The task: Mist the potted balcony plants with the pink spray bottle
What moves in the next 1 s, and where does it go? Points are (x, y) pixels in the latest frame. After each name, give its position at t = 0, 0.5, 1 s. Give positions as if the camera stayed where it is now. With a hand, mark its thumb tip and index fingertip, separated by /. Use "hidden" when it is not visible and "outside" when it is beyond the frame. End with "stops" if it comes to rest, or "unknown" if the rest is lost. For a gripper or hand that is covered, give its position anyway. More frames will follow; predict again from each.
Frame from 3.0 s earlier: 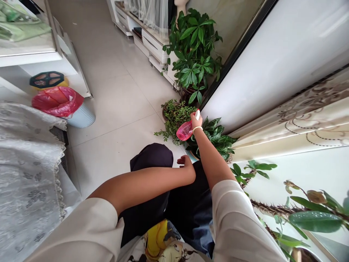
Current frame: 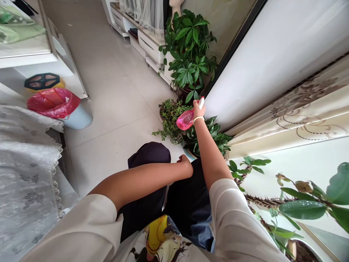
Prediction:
pink spray bottle: (187, 119) (191, 116) (190, 112)
right hand: (195, 101)/(195, 103) (199, 95)/(199, 97) (197, 89)/(197, 93)

